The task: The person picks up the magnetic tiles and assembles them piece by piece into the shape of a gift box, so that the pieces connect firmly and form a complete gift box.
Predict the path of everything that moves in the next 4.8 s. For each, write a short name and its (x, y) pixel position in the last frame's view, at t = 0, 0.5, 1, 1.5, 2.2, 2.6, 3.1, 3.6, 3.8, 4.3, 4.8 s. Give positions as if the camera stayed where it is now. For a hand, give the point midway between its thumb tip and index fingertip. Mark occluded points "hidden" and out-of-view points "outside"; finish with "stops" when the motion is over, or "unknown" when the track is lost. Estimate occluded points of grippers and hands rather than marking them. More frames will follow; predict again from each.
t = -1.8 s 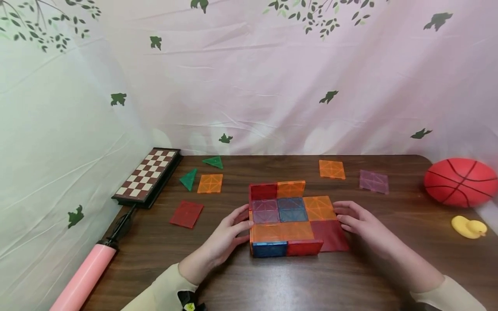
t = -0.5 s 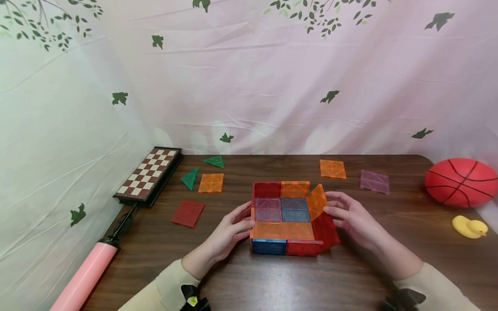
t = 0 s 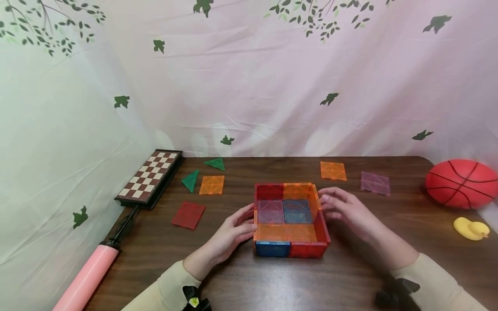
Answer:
orange square magnetic tile: (333, 171) (332, 170) (329, 171) (298, 167) (268, 195) stops
purple square magnetic tile: (375, 183) (375, 183) (375, 183) (375, 183) (375, 183) (375, 183) (375, 183) (375, 183) (375, 182) (347, 174) (310, 185)
right hand: (328, 193) (333, 170) (332, 172) (300, 169) (268, 199) (274, 195) (343, 170) (377, 185) (377, 186) (348, 178) (311, 190)

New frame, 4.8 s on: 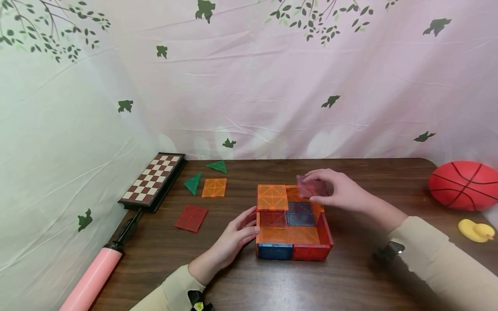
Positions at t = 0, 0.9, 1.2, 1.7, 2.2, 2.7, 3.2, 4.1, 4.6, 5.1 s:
purple square magnetic tile: (312, 187) (302, 196) stops
red square magnetic tile: (191, 218) (191, 218) (191, 218) (193, 217) (201, 214) (238, 217) (278, 227) stops
orange square magnetic tile: (214, 187) (214, 187) (214, 187) (214, 187) (214, 187) (214, 187) (214, 187) (214, 187) (218, 187) (221, 195)
left hand: (262, 218) (257, 218) (220, 214) (193, 218) (203, 215) (244, 219) (283, 233) (255, 199) (223, 189) (227, 196)

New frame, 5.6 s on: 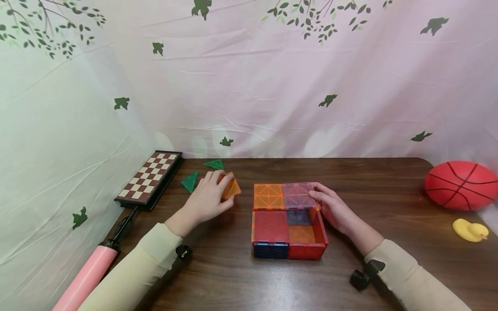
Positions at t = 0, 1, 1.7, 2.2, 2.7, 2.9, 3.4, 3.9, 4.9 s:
orange square magnetic tile: (268, 196) (268, 196) (268, 196) (268, 196) (268, 196) (268, 196) (264, 204) (266, 212) (274, 223)
purple square magnetic tile: (300, 195) (300, 195) (300, 195) (300, 195) (300, 196) (300, 196) (286, 186) (278, 189) (273, 194)
red square magnetic tile: (271, 226) (271, 226) (271, 226) (271, 226) (270, 225) (271, 226) (287, 227) (298, 226) (309, 224)
orange square magnetic tile: (229, 187) (311, 227) (307, 225) (307, 225) (307, 225) (306, 225) (310, 206) (307, 200) (304, 195)
left hand: (236, 187) (324, 232) (306, 208) (260, 184) (258, 190) (259, 193) (252, 208) (247, 209) (264, 215)
right hand: (313, 190) (312, 190) (312, 190) (319, 194) (324, 230) (324, 229) (332, 213) (334, 203) (326, 209)

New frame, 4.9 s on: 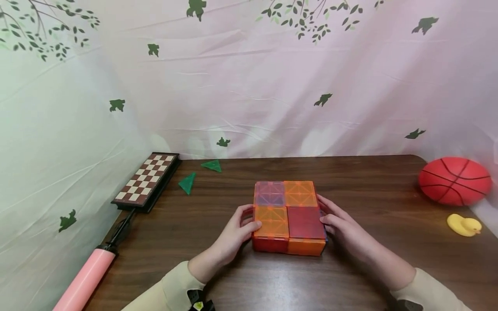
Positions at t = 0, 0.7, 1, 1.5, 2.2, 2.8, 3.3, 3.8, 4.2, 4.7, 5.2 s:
green triangle magnetic tile: (188, 183) (187, 181) (190, 181) (204, 191) (208, 193) (250, 186) (274, 202) (274, 201) (275, 201) (270, 202) (270, 202)
green triangle magnetic tile: (212, 165) (212, 165) (212, 165) (212, 165) (212, 165) (212, 165) (212, 165) (212, 165) (212, 165) (212, 164) (224, 180)
left hand: (262, 215) (206, 188) (201, 193) (204, 197) (201, 191) (245, 188) (273, 201) (272, 201) (270, 195) (227, 170) (235, 187)

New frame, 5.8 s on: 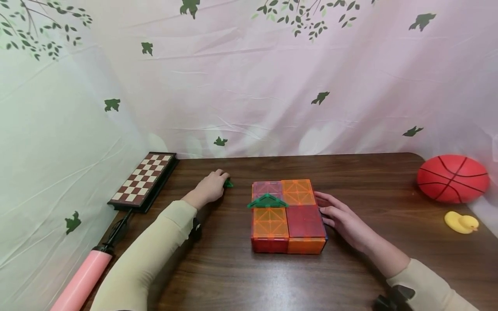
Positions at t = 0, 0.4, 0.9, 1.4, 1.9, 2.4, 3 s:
green triangle magnetic tile: (227, 183) (231, 186) (252, 169) (297, 184) (301, 198) stops
left hand: (228, 181) (230, 180) (251, 169) (296, 184) (300, 196) (302, 199) (277, 170)

